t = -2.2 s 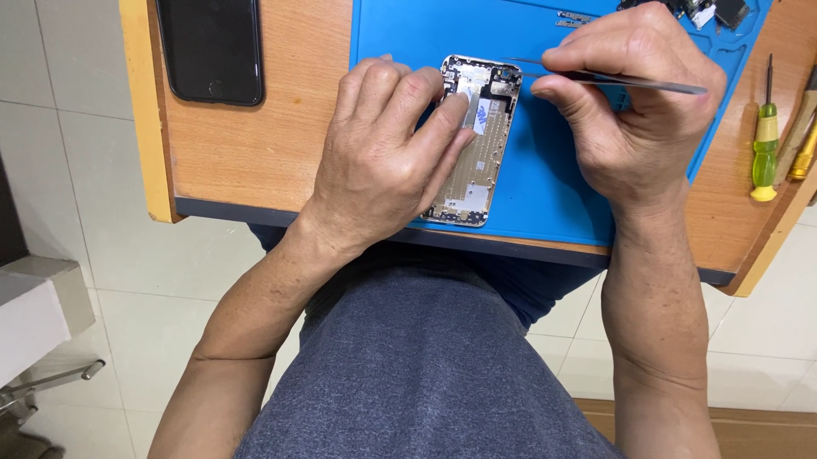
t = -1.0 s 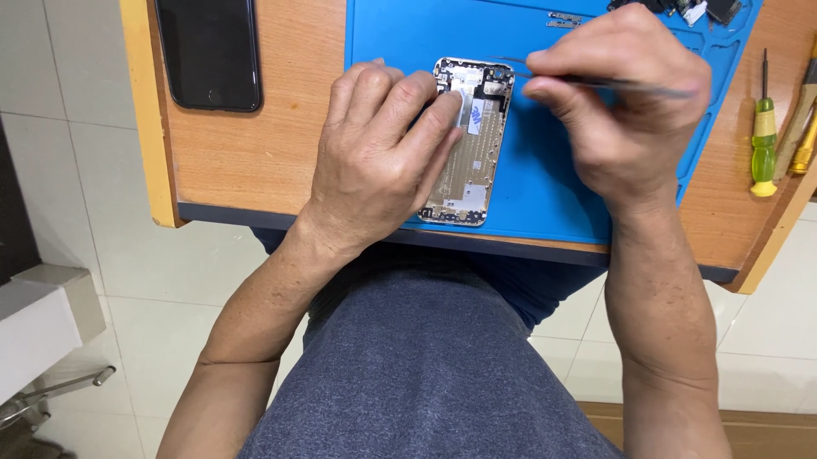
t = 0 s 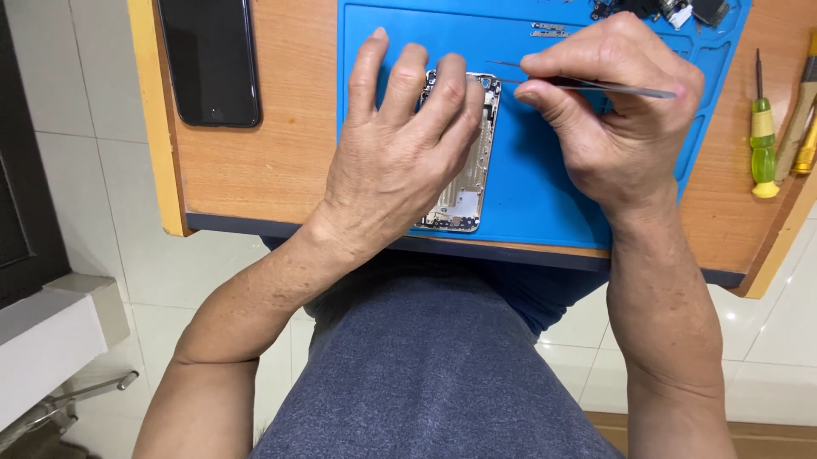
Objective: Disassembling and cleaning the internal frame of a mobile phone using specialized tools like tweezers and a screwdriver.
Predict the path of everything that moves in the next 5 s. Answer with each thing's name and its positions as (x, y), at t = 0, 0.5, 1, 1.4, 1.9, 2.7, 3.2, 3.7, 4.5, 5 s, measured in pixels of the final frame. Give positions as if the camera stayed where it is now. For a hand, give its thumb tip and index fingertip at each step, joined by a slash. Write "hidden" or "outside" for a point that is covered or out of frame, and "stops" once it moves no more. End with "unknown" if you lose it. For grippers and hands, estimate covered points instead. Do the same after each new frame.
metal tweezers: (585, 83) (589, 85) (573, 86) (583, 81) (580, 90) (579, 83) (629, 83) (690, 188) (720, 186) (729, 173)
left hand: (478, 96)/(470, 81) (437, 179)/(425, 148) (431, 196)/(418, 165) (427, 193)/(418, 164) (426, 194)/(418, 165) (426, 196)/(418, 168) (428, 198)/(420, 167) (430, 205)/(423, 175) stops
right hand: (514, 78)/(532, 63) (518, 81)/(537, 65) (502, 86)/(519, 67) (512, 79)/(529, 65) (512, 86)/(529, 70) (509, 82)/(527, 66) (566, 81)/(580, 58) (667, 173)/(670, 159) (710, 194)/(732, 161) (709, 191)/(737, 150)

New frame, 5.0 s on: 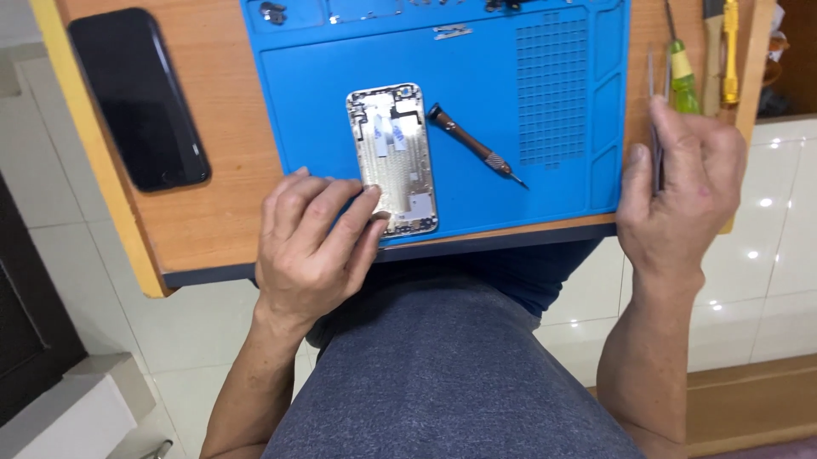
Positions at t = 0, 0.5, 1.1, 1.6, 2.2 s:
left hand: (385, 215)/(374, 192) (388, 233)/(378, 225) (381, 232)/(369, 237) (343, 174)/(314, 157) (351, 173)/(343, 187)
right hand: (648, 142)/(660, 98) (651, 147)/(652, 93) (601, 146)/(581, 136) (572, 155)/(565, 146) (488, 146)/(508, 154)

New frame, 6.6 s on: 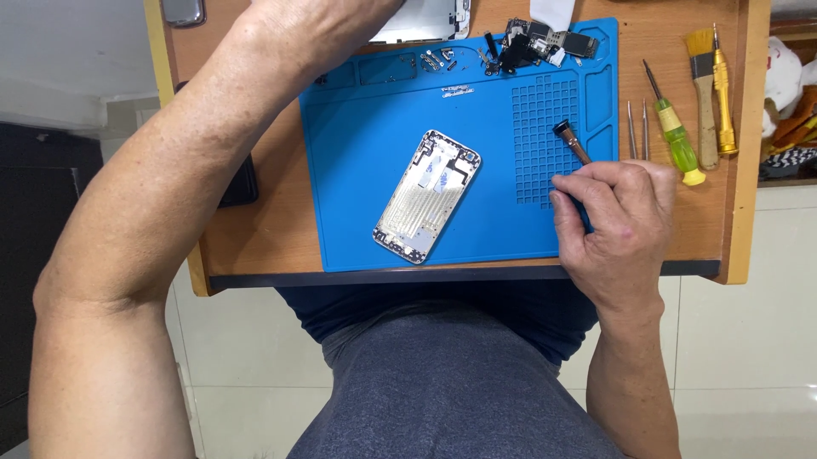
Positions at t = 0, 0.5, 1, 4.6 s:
phone screen assembly with metal backplate: hidden hidden (301, 84) (399, 171)
right hand: (552, 184)/(558, 177) (497, 222)/(478, 173) (445, 217)/(398, 177) (655, 93)/(665, 107)

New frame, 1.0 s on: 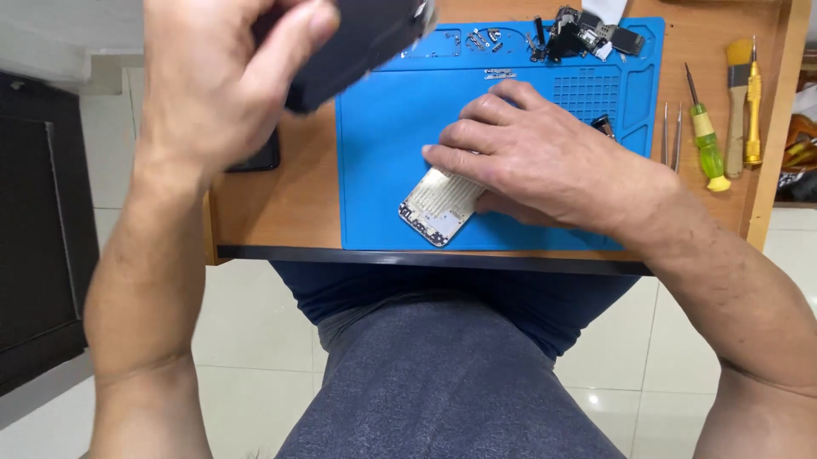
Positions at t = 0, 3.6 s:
phone screen assembly with metal backplate: (351, 45) (435, 150)
left hand: (317, 26)/(302, 54) (408, 209)/(422, 145)
right hand: (473, 202)/(433, 156) (691, 96)/(701, 111)

